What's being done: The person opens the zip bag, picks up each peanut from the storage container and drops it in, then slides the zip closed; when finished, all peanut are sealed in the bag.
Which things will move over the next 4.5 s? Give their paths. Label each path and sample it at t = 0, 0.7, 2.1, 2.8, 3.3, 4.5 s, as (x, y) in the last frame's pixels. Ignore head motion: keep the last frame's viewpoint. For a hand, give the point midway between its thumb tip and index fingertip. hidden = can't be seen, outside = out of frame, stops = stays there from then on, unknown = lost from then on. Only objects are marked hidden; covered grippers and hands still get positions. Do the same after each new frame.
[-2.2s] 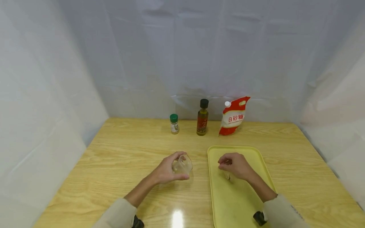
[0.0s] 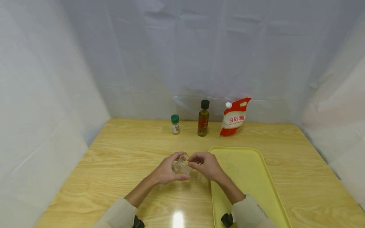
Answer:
clear zip bag of peanuts: (182, 167) (182, 166) (182, 166) (183, 165) (183, 166) (187, 177)
peanut in shell: (232, 180) (232, 180) (224, 168) (192, 161) hidden hidden
left hand: (183, 162) (182, 162) (183, 161) (183, 161) (182, 160) (174, 157)
right hand: (184, 161) (211, 163) (217, 166) (189, 159) (188, 162) (193, 158)

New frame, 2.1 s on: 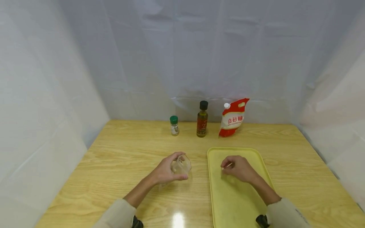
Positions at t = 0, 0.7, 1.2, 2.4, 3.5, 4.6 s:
clear zip bag of peanuts: (181, 167) (182, 166) (182, 166) (186, 178) (188, 177) (189, 182)
peanut in shell: (223, 168) (190, 162) hidden hidden hidden hidden
left hand: (182, 162) (182, 161) (181, 161) (173, 158) (175, 160) (182, 163)
right hand: (215, 167) (188, 159) (187, 163) (192, 159) (191, 158) (186, 164)

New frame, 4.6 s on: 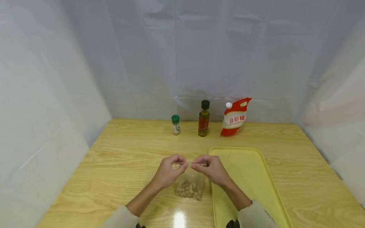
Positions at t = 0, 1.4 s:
left hand: (183, 163) (175, 164)
right hand: (187, 163) (195, 161)

